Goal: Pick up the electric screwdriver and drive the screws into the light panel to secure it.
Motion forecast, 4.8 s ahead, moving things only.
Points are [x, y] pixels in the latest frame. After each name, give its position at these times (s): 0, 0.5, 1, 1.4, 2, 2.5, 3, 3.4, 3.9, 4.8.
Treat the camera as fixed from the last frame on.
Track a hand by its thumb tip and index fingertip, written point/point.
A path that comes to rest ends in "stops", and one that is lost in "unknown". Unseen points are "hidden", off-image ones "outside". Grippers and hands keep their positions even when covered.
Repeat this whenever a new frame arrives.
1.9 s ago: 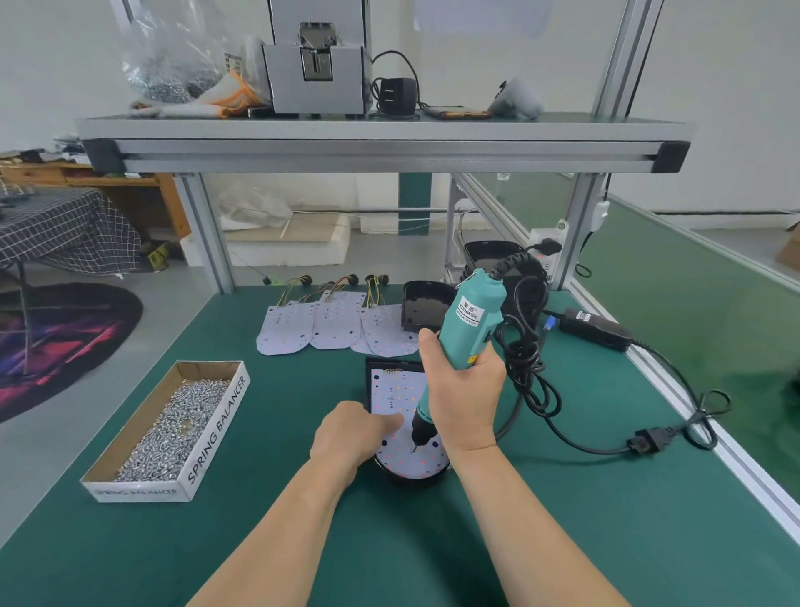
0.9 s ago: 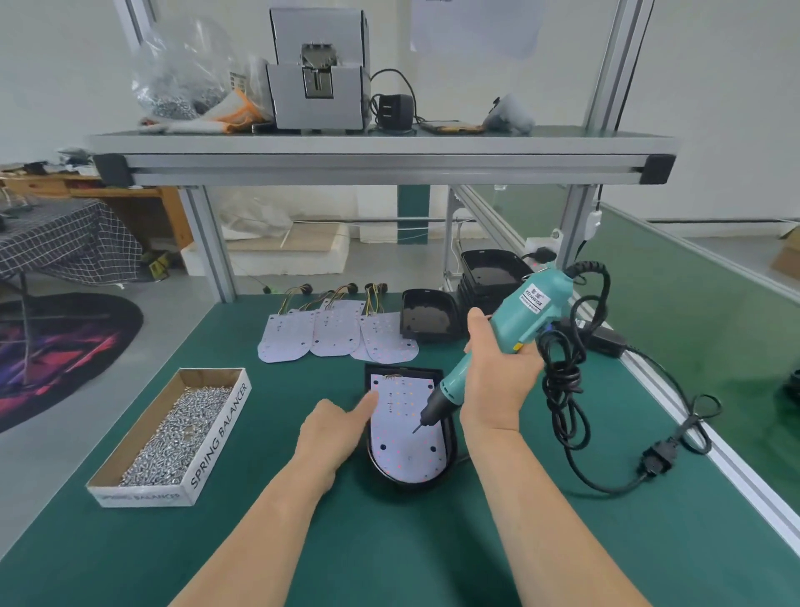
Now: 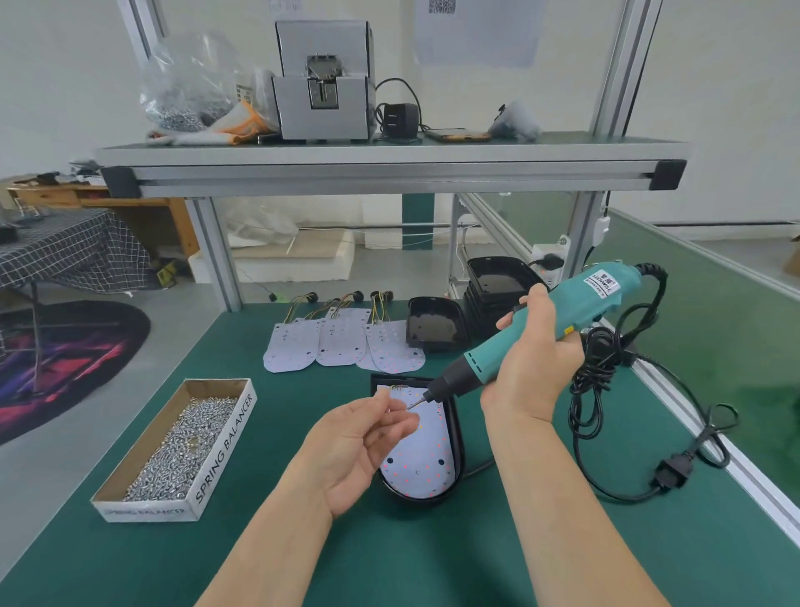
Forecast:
small silver screw: [406, 409] [414, 411] [414, 413] [414, 411] [413, 410] [411, 406] [413, 406] [416, 406] [416, 401] [415, 386]
left hand: [388, 393]/[402, 409] [408, 423]/[413, 415] [410, 426]/[417, 415] [410, 422]/[416, 410] [411, 423]/[415, 409] [409, 419]/[411, 406] [410, 417]/[414, 404] [413, 422]/[415, 406] [413, 414]/[417, 399] [412, 394]/[422, 384]
right hand: [533, 288]/[528, 307] [515, 288]/[521, 307] [510, 290]/[517, 310] [514, 290]/[519, 308] [513, 288]/[519, 306] [514, 288]/[518, 307] [514, 290]/[519, 307] [517, 290]/[521, 307] [519, 284]/[524, 304] [531, 290]/[536, 300]

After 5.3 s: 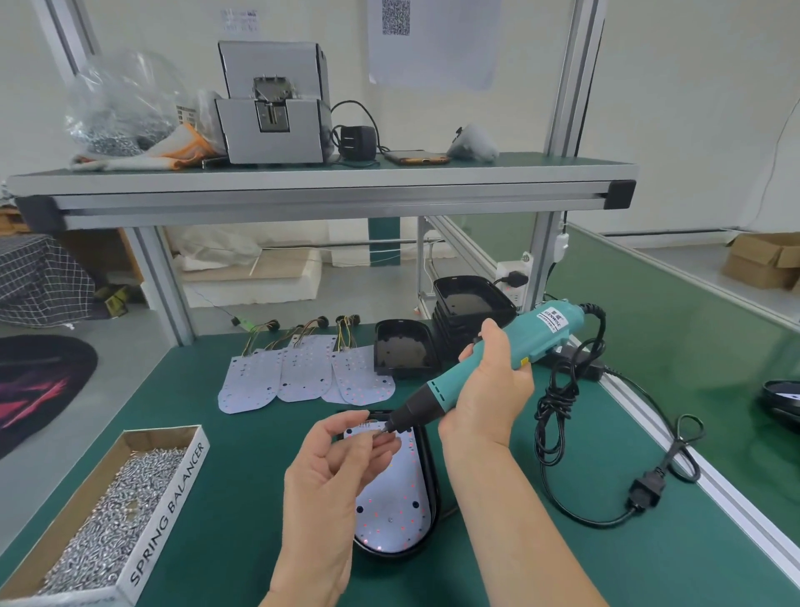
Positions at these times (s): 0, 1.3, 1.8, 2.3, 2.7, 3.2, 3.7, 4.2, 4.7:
teal electric screwdriver: [488, 363] [421, 311] [380, 336] [364, 338] [360, 341] [366, 345] [534, 362] [536, 419] [549, 422]
assembled light panel in black casing: [390, 484] [387, 483] [386, 489] [386, 489] [385, 490] [385, 487] [382, 479] [376, 479] [374, 476]
small silver screw: [376, 434] [362, 410] [346, 436] hidden hidden hidden hidden hidden hidden
left hand: [362, 436]/[364, 414] [364, 453]/[345, 470] [363, 458]/[361, 469] stops
right hand: [480, 321]/[487, 338] [411, 289]/[419, 306] [363, 318]/[376, 337] [350, 325]/[366, 343] [343, 329]/[359, 344] [348, 327]/[366, 343] [519, 329]/[540, 334] [522, 396]/[570, 379] [491, 421]/[496, 396]

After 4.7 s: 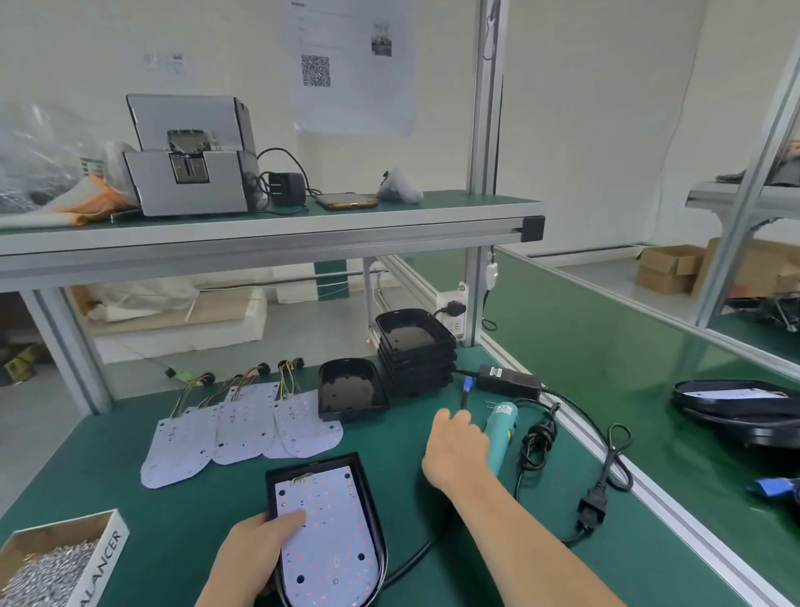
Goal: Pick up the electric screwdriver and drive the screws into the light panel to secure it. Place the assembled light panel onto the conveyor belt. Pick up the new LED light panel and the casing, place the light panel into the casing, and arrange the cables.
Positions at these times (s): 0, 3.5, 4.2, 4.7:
assembled light panel in black casing: [325, 534] [666, 385] stops

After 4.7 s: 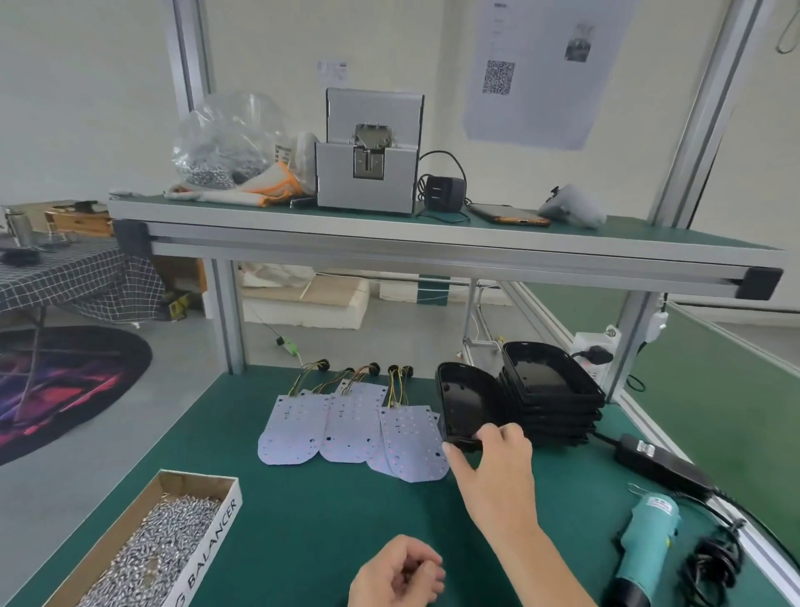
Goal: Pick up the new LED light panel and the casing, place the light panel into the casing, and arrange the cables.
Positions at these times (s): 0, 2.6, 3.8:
black plastic casing: [474, 404] hidden outside
white LED panel with cable: [414, 442] hidden [303, 503]

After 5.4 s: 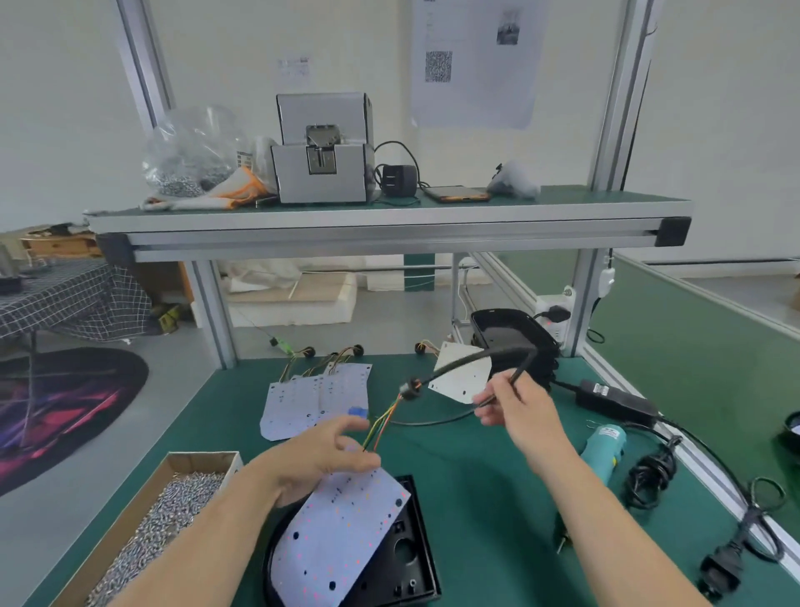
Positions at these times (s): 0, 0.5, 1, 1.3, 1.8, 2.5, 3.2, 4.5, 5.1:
black plastic casing: [372, 551] [372, 551] outside outside [361, 587] [367, 591] [381, 602] [428, 429] [357, 384]
white LED panel with cable: [335, 536] [322, 546] [293, 601] [292, 598] [306, 581] [312, 584] outside [363, 480] [287, 449]
left hand: [381, 465]/[375, 429] [351, 477]/[347, 485] [338, 517]/[326, 514] [324, 509]/[327, 510] [320, 485]/[334, 491] [325, 484]/[339, 487] [348, 515]/[348, 517] [342, 387]/[357, 384] [287, 355]/[322, 360]
right hand: [497, 380]/[490, 392] [518, 305]/[513, 317] [502, 298]/[494, 311] [545, 290]/[538, 310] [497, 307]/[489, 323] [497, 308]/[490, 328] [514, 338]/[501, 351] [479, 322]/[434, 334] [499, 442]/[493, 444]

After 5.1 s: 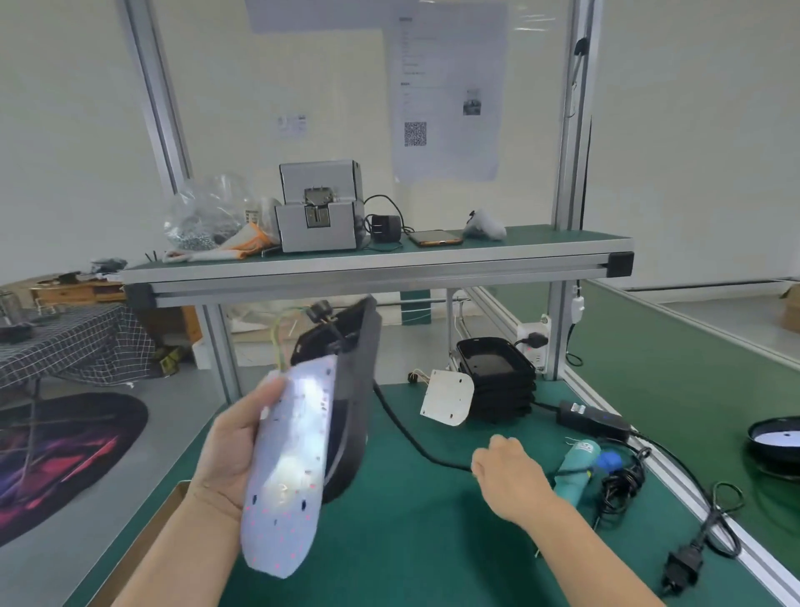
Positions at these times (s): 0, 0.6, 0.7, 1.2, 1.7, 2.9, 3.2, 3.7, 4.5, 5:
black plastic casing: [346, 398] [401, 448] [396, 449] [386, 461] [393, 474] [394, 480] [389, 482] [396, 479] [401, 478] [400, 486]
white LED panel with cable: [290, 466] [355, 515] [351, 512] [346, 535] [359, 547] [357, 545] [355, 544] [375, 523] [369, 521] [367, 505]
left hand: [290, 380]/[319, 384] [355, 423]/[348, 434] [351, 423]/[345, 438] [358, 441]/[326, 464] [376, 454]/[355, 475] [393, 469]/[350, 483] [381, 462]/[339, 481] [392, 444]/[363, 468] [383, 438]/[342, 464] [378, 452]/[383, 446]
right hand: [482, 458]/[478, 461] [414, 435]/[395, 435] [414, 443]/[401, 455] [428, 383]/[425, 386] [403, 433]/[396, 405] [416, 444]/[428, 441] [419, 445]/[420, 449] [417, 430]/[420, 428] [427, 393]/[405, 428] [420, 403]/[425, 409]

